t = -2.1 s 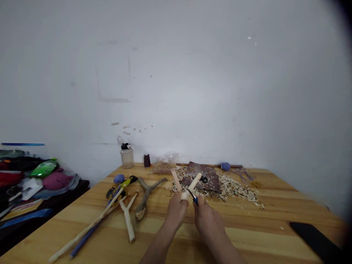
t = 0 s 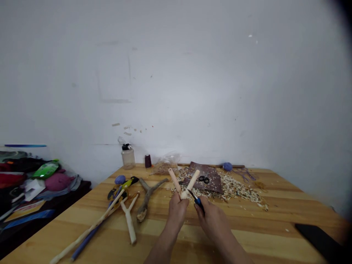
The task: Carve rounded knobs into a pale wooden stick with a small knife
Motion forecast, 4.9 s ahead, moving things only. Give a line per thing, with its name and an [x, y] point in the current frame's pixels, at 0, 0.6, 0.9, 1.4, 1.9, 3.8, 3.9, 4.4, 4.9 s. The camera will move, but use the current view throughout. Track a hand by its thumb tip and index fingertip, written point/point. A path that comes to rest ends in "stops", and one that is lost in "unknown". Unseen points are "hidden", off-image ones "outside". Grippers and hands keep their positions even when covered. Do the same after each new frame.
right hand: [198, 205]/[198, 206] [198, 205]/[198, 206] [198, 204]/[198, 205] [198, 205]/[198, 205] [198, 205]/[197, 205] [204, 206]/[198, 195] [204, 206]/[198, 196] [207, 207]/[199, 199] [200, 202]/[195, 196]

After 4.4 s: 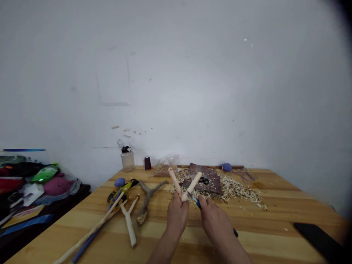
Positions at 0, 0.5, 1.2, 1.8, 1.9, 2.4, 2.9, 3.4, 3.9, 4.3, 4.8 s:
right hand: [207, 208]/[199, 200] [200, 204]/[195, 197] [199, 207]/[197, 206] [200, 206]/[198, 205] [200, 206]/[198, 206] [200, 205]/[198, 203] [200, 206]/[197, 202] [200, 206]/[197, 202] [200, 207]/[198, 205] [200, 207]/[199, 208] [198, 204]/[196, 205]

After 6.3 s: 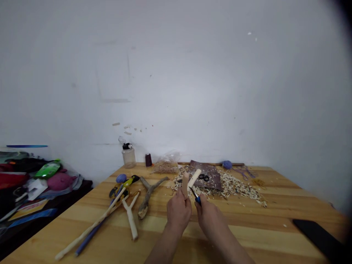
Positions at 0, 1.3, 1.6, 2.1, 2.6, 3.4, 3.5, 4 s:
small knife with blue and black handle: [198, 200] [201, 198] [200, 199] [199, 199] [198, 199] [205, 194] [202, 197] [199, 199]
right hand: [198, 203]/[197, 203] [202, 201]/[200, 201] [202, 202]/[199, 197] [201, 202]/[199, 197] [204, 203]/[201, 202] [203, 196]/[201, 193] [201, 199]/[199, 195] [200, 202]/[197, 197]

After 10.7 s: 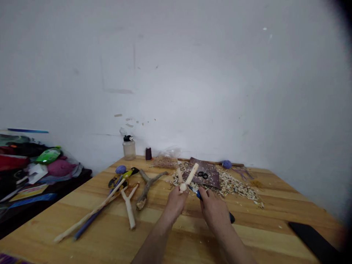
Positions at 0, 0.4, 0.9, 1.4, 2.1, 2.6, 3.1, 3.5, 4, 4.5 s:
pale forked wooden stick with carved knobs: [183, 187] [184, 188] [184, 190] [184, 192] [185, 191] [185, 190] [185, 191] [186, 190] [184, 188] [192, 191]
small knife with blue and black handle: [199, 194] [199, 194] [198, 196] [197, 197] [202, 192] [200, 194] [201, 196] [199, 195] [212, 192] [210, 193]
left hand: [187, 190]/[186, 191] [189, 190]/[188, 191] [188, 194]/[188, 195] [187, 198]/[186, 198] [189, 194]/[186, 197] [190, 194]/[186, 198] [188, 196]/[186, 198] [186, 195]/[185, 194] [186, 192]/[186, 192] [193, 197]/[191, 193]
right hand: [205, 200]/[199, 191] [206, 199]/[200, 190] [207, 201]/[200, 195] [205, 201]/[199, 194] [203, 197]/[201, 197] [201, 198]/[199, 197] [201, 198]/[201, 198] [199, 197]/[198, 198] [203, 188]/[207, 194] [200, 189]/[202, 194]

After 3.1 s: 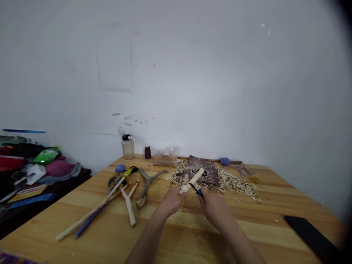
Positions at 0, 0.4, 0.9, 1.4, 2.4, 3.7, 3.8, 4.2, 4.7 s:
small knife with blue and black handle: [200, 193] [198, 193] [211, 189] [209, 190] [199, 194] [196, 195] stops
left hand: [187, 193]/[185, 196] [186, 193]/[185, 191] [185, 189]/[185, 189] [192, 194]/[190, 190] [184, 190]/[179, 191] [184, 192]/[179, 193] [184, 194]/[180, 194] [183, 195]/[181, 195] [180, 194]/[181, 196]
right hand: [200, 195]/[200, 196] [198, 195]/[197, 195] [202, 186]/[206, 191] [199, 187]/[201, 192] [198, 195]/[196, 191] [199, 198]/[197, 193] [201, 198]/[198, 196] [204, 201]/[199, 199] [197, 200]/[197, 201]

